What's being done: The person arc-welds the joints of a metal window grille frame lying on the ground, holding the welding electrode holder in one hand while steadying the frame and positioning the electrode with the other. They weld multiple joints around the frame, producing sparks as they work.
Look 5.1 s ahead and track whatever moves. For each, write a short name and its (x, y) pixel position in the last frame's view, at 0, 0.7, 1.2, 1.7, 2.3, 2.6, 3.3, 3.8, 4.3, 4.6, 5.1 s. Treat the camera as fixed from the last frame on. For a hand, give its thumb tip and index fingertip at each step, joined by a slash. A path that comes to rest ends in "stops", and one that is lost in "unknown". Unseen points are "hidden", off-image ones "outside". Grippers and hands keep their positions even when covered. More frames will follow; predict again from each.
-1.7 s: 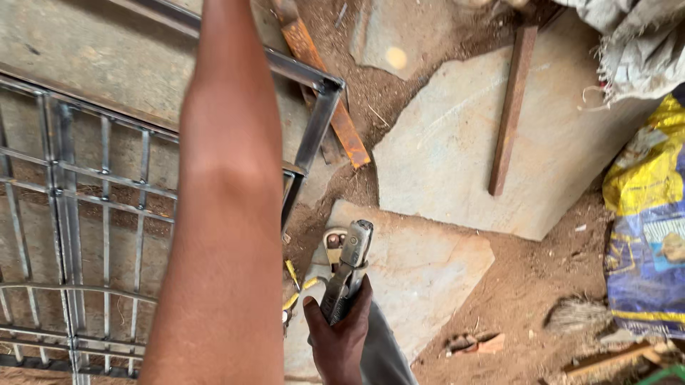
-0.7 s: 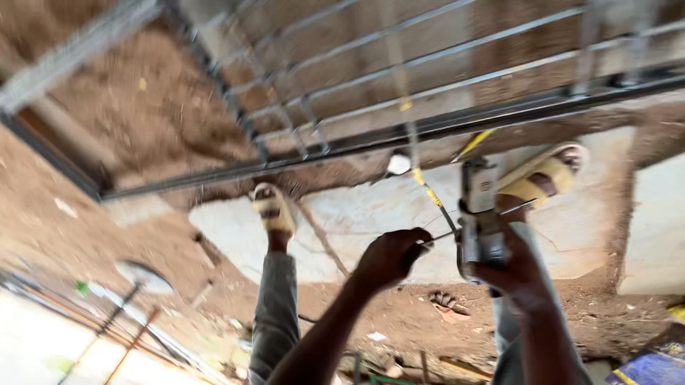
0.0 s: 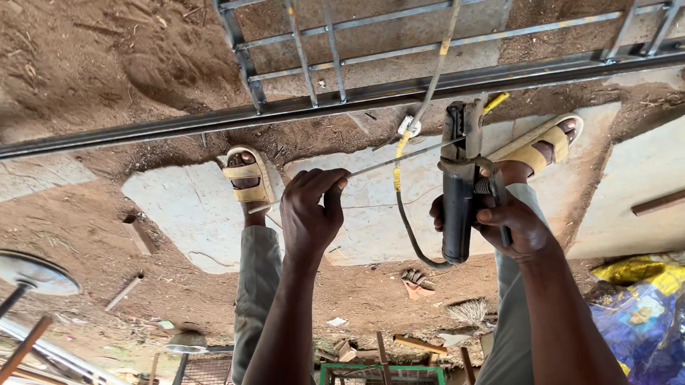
welding electrode holder: (460, 178) (443, 182) (429, 182) (427, 210) (244, 149) (246, 131) (249, 125) (253, 120) stops
welding electrode rod: (369, 170) (342, 176) (306, 187) (404, 61) (218, 51) (223, 27) (221, 22) (223, 33) (219, 18) (217, 15) (219, 11)
left hand: (342, 179)/(345, 173) (321, 185)/(322, 181) (300, 188)/(298, 186) (334, 239)/(334, 210) (253, 195)/(239, 159) (261, 190)/(243, 154) (261, 187)/(250, 150) (254, 192)/(241, 152) (267, 189)/(257, 151) (260, 190)/(253, 152) (248, 191)/(240, 152)
right hand: (484, 218)/(445, 189) (461, 221)/(435, 197) (431, 217)/(433, 175) (389, 229)/(400, 210) (237, 169)/(253, 134) (234, 150)/(259, 124) (237, 142)/(258, 121) (241, 139)/(260, 124) stops

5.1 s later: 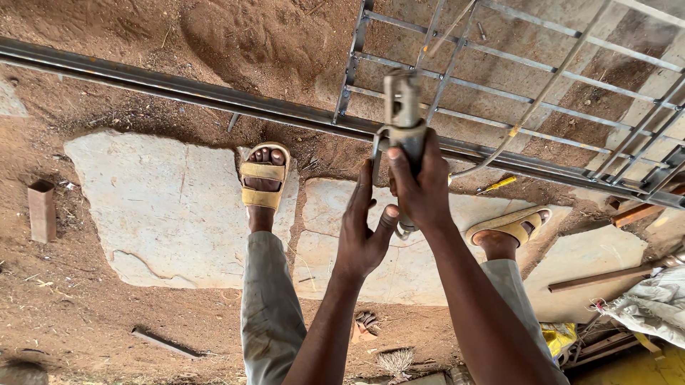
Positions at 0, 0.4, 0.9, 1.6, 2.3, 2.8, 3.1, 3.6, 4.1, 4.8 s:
welding electrode holder: (406, 133) (486, 154) (505, 158) (406, 158) (497, 151) (426, 151) (532, 167) (420, 154) (434, 153) (426, 146)
welding electrode rod: (451, 28) (490, 27) (507, 36) (425, 53) (489, 47) (442, 43) (521, 65) (449, 50) (453, 50) (444, 60)
left hand: (398, 207)/(365, 161) (427, 224)/(397, 168) (433, 241)/(415, 175) (400, 206)/(379, 171) (422, 228)/(412, 179) (405, 214)/(394, 178) (407, 222)/(402, 176) (410, 213)/(396, 181) (411, 217)/(398, 181) (412, 218)/(392, 180)
right hand: (395, 149)/(406, 138) (461, 165)/(462, 145) (498, 175)/(475, 163) (387, 190)/(416, 160) (443, 179)/(466, 157) (398, 186)/(429, 155) (524, 174)/(510, 175) (398, 187)/(429, 155) (399, 185)/(433, 155) (397, 178)/(431, 157)

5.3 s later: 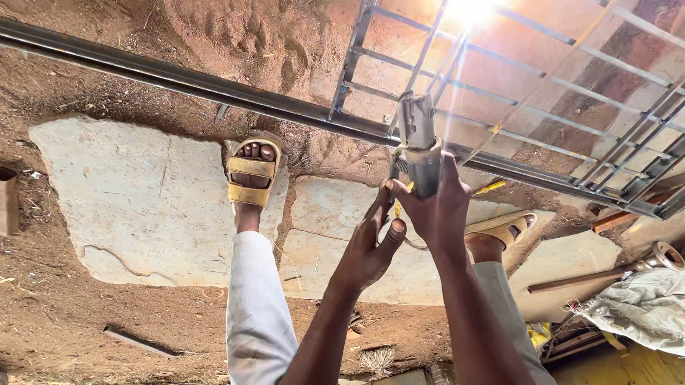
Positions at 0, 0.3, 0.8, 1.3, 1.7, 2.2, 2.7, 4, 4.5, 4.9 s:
welding electrode holder: (420, 149) (415, 145) (414, 143) (414, 139) (415, 137) (416, 134) (415, 131) (383, 135) (380, 132) (376, 128)
welding electrode rod: (446, 59) (445, 52) (444, 51) (441, 50) (443, 50) (449, 47) (449, 43) (407, 44) (403, 44) (401, 43)
left hand: (405, 222)/(383, 183) (399, 220)/(379, 181) (399, 218)/(379, 180) (400, 219)/(377, 178) (402, 218)/(379, 176) (403, 217)/(378, 174) (403, 215)/(377, 173) (385, 215)/(359, 174) (380, 212)/(357, 174) (372, 208)/(354, 170)
right hand: (389, 182)/(427, 159) (384, 180)/(422, 159) (383, 178)/(421, 157) (382, 175)/(422, 158) (383, 174)/(423, 153) (384, 173)/(422, 152) (385, 170)/(422, 147) (360, 172)/(393, 141) (358, 170)/(392, 142) (355, 168)/(386, 141)

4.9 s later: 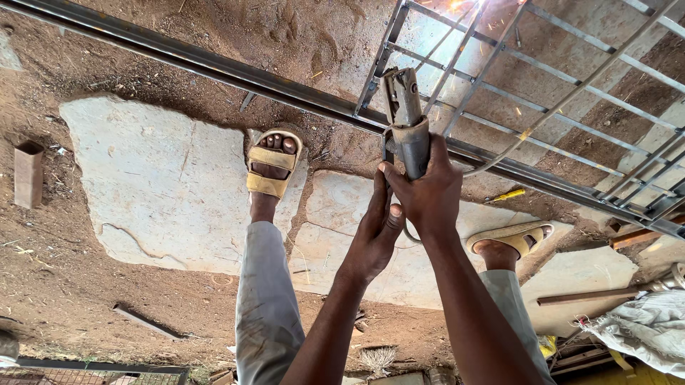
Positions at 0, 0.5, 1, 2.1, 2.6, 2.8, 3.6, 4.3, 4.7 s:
welding electrode holder: (408, 126) (408, 123) (408, 121) (507, 153) (562, 141) (559, 137) (562, 130) (571, 128) (576, 124)
welding electrode rod: (442, 41) (444, 34) (445, 33) (510, 49) (589, 48) (578, 48) (581, 48) (591, 50) (595, 48)
left hand: (400, 206)/(379, 167) (399, 202)/(379, 165) (398, 200)/(379, 165) (461, 215)/(439, 164) (543, 227)/(504, 156) (545, 227)/(503, 155) (559, 223)/(511, 152) (563, 224)/(514, 152) (567, 221)/(516, 151)
right hand: (382, 165)/(417, 140) (382, 161)/(418, 134) (383, 160)/(418, 133) (438, 190)/(489, 153) (509, 164)/(557, 138) (513, 160)/(550, 134) (521, 157)/(556, 127) (531, 155)/(560, 125) (536, 153)/(566, 120)

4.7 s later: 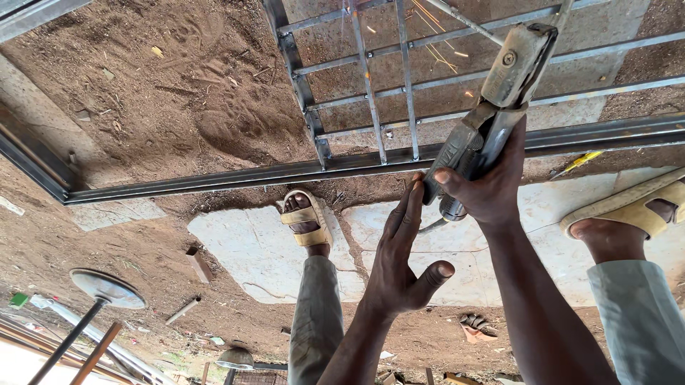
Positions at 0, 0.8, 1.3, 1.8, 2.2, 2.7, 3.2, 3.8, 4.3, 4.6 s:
welding electrode holder: (497, 113) (499, 111) (520, 120) (533, 123) (537, 120) (536, 121) (532, 113) (542, 117) stops
welding electrode rod: (466, 20) (468, 19) (505, 19) (511, 16) (515, 17) (513, 17) (507, 7) (517, 11) (521, 8) (515, 9)
left hand: (454, 270)/(414, 184) (454, 267)/(414, 182) (459, 270)/(424, 184) (470, 274)/(437, 185) (475, 273)/(443, 184) (477, 272)/(446, 185) (478, 272)/(440, 184) (483, 278)/(449, 188) (488, 272)/(450, 187) (488, 273)/(451, 183)
right hand: (440, 178)/(498, 103) (441, 172)/(496, 102) (453, 180)/(524, 112) (469, 176)/(528, 117) (473, 174)/(531, 115) (476, 174)/(531, 116) (469, 171)/(523, 110) (479, 174)/(538, 108) (482, 170)/(538, 109) (479, 169)/(531, 108)

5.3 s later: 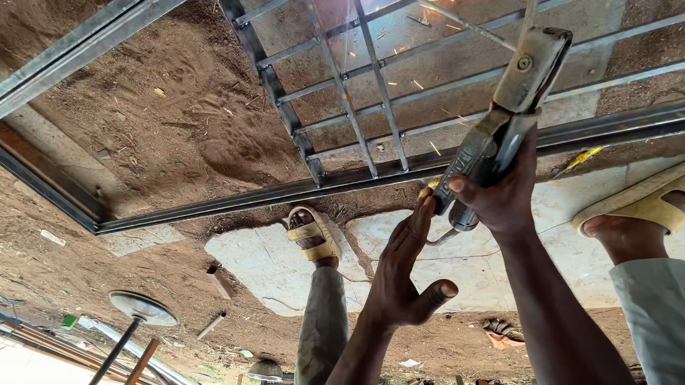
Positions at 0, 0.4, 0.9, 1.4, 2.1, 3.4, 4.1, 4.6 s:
welding electrode holder: (508, 120) (507, 118) (508, 114) (508, 112) (496, 169) (152, 181) (189, 30) (198, 17)
welding electrode rod: (468, 25) (467, 20) (472, 19) (465, 14) (450, 6) (59, 60) outside outside
left hand: (458, 290)/(426, 198) (456, 291)/(423, 197) (455, 287)/(423, 194) (459, 285)/(426, 191) (441, 336)/(396, 232) (198, 235)/(156, 201) (238, 60)/(213, 75) (242, 44)/(235, 65)
right hand: (453, 183)/(502, 117) (451, 180)/(502, 109) (453, 178)/(502, 107) (454, 175)/(502, 107) (446, 230)/(498, 160) (185, 261)/(185, 179) (214, 119)/(220, 32) (216, 103)/(220, 19)

